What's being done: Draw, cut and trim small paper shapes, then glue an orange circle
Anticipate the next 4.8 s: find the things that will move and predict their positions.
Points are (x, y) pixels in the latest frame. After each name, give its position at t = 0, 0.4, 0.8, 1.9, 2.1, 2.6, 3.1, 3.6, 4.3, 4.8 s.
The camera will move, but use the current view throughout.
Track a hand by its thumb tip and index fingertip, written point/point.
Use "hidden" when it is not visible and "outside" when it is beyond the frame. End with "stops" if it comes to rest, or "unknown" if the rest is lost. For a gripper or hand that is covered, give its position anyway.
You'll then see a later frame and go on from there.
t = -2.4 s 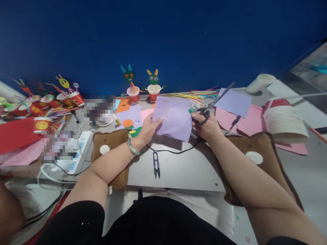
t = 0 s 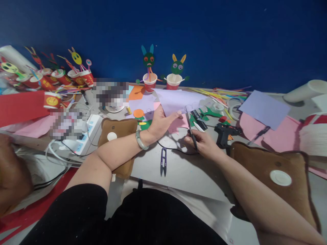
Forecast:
left hand: (184, 107)/(176, 108) (186, 110)/(178, 108) (184, 114)/(177, 110) (189, 117)/(179, 111) (189, 117)/(180, 111) (175, 102)/(172, 103) (164, 96)/(162, 97) (170, 99)/(166, 102) (172, 101)/(167, 105) (173, 102)/(170, 102)
right hand: (177, 138)/(187, 141) (176, 137)/(187, 142) (177, 136)/(187, 142) (177, 134)/(188, 142) (177, 134)/(187, 142) (176, 140)/(186, 143) (181, 146)/(188, 145) (178, 142)/(185, 144) (181, 137)/(185, 144) (179, 137)/(186, 143)

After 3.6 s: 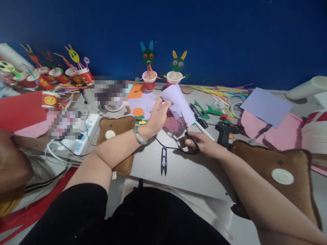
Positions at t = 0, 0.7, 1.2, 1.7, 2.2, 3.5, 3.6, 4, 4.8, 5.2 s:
left hand: (171, 97)/(167, 101) (173, 100)/(167, 104) (173, 100)/(171, 100) (181, 112)/(173, 103) (183, 114)/(178, 105) (182, 113)/(177, 106) (182, 114)/(177, 106) (183, 116)/(180, 111) (185, 112)/(179, 108) (183, 111)/(179, 105)
right hand: (179, 141)/(185, 143) (181, 136)/(186, 143) (179, 136)/(186, 142) (178, 136)/(186, 142) (180, 137)/(186, 143) (182, 136)/(192, 142) (182, 136)/(193, 142) (182, 138)/(195, 143) (183, 137)/(197, 142) (185, 136)/(199, 141)

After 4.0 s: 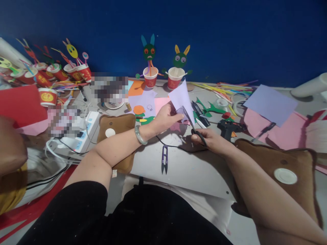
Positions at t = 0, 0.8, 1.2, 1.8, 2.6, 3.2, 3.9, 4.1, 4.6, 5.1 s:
lavender paper sheet: (182, 99) (181, 99) (180, 99) (180, 99) (179, 100) (178, 102) (182, 110) (183, 107) (174, 100) (175, 100)
black-handled scissors: (193, 127) (193, 126) (194, 126) (194, 126) (195, 127) (197, 130) (201, 128) (203, 126) (202, 124) (190, 128)
left hand: (185, 114)/(182, 109) (187, 109)/(181, 106) (185, 109)/(181, 102) (184, 109)/(180, 105) (184, 109)/(178, 104) (185, 102)/(176, 107) (180, 110)/(174, 108) (180, 108)/(175, 107) (176, 97)/(171, 98) (179, 99)/(173, 98)
right hand: (184, 137)/(197, 141) (185, 136)/(199, 140) (186, 135)/(201, 140) (187, 137)/(201, 140) (188, 136)/(203, 139) (187, 137)/(204, 137) (193, 136)/(212, 135) (195, 133)/(216, 133) (192, 134)/(202, 138) (186, 137)/(192, 145)

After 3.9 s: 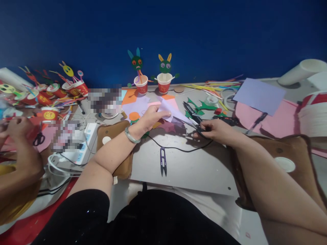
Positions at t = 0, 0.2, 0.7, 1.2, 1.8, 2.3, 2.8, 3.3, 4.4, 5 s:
lavender paper sheet: (173, 112) (173, 109) (164, 103) (165, 103) (167, 104) (167, 104) (168, 102) (166, 104) (160, 103) (169, 110)
black-handled scissors: (194, 127) (195, 125) (192, 123) (182, 127) (184, 128) (183, 128) (184, 128) (184, 128) (194, 126) (227, 109)
left hand: (170, 112)/(165, 111) (171, 110)/(167, 110) (165, 100)/(161, 101) (168, 102)/(163, 102) (171, 103)/(165, 106) (172, 104)/(166, 106) (174, 104)/(167, 104) (173, 104)/(168, 105) (168, 106)/(166, 110) (177, 117)/(177, 116)
right hand: (187, 135)/(206, 132) (188, 132)/(209, 129) (183, 134)/(195, 136) (178, 137)/(188, 144) (179, 135)/(187, 145) (180, 134)/(187, 147) (181, 134)/(187, 146) (180, 133)/(187, 146) (183, 141)/(192, 139) (195, 115)/(208, 120)

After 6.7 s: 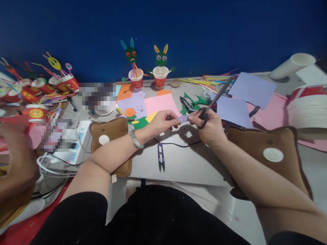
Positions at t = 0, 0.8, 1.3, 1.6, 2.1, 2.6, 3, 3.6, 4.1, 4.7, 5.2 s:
black-handled scissors: (211, 107) (208, 110) (184, 121) (185, 119) stops
small lavender piece with drawn circles: (183, 119) (176, 111) (174, 105) (177, 108) (179, 109) (178, 109) stops
left hand: (180, 120)/(175, 121) (181, 114)/(173, 116) (176, 106)/(170, 109) (181, 109)/(173, 113) (181, 111)/(175, 115) (181, 110)/(175, 115) (181, 110)/(175, 115) (181, 110)/(174, 114) (181, 110)/(175, 114) (181, 110)/(173, 114) (180, 109)/(171, 115)
right hand: (181, 116)/(193, 118) (185, 116)/(189, 120) (171, 133)/(178, 132) (173, 131)/(178, 132) (174, 130)/(179, 132) stops

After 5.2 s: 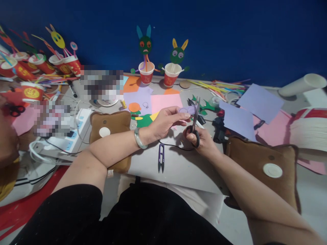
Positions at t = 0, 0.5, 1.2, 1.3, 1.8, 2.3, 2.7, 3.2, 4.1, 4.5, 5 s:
small lavender piece with drawn circles: (187, 110) (187, 111) (187, 109) (187, 109) (186, 107) (185, 106) stops
left hand: (192, 112)/(180, 116) (193, 112)/(178, 116) (192, 110)/(179, 115) (192, 109)/(179, 114) (192, 108)/(176, 114) (190, 107)/(174, 112) (190, 107)/(175, 111) (193, 106)/(183, 110) (194, 108)/(180, 113) stops

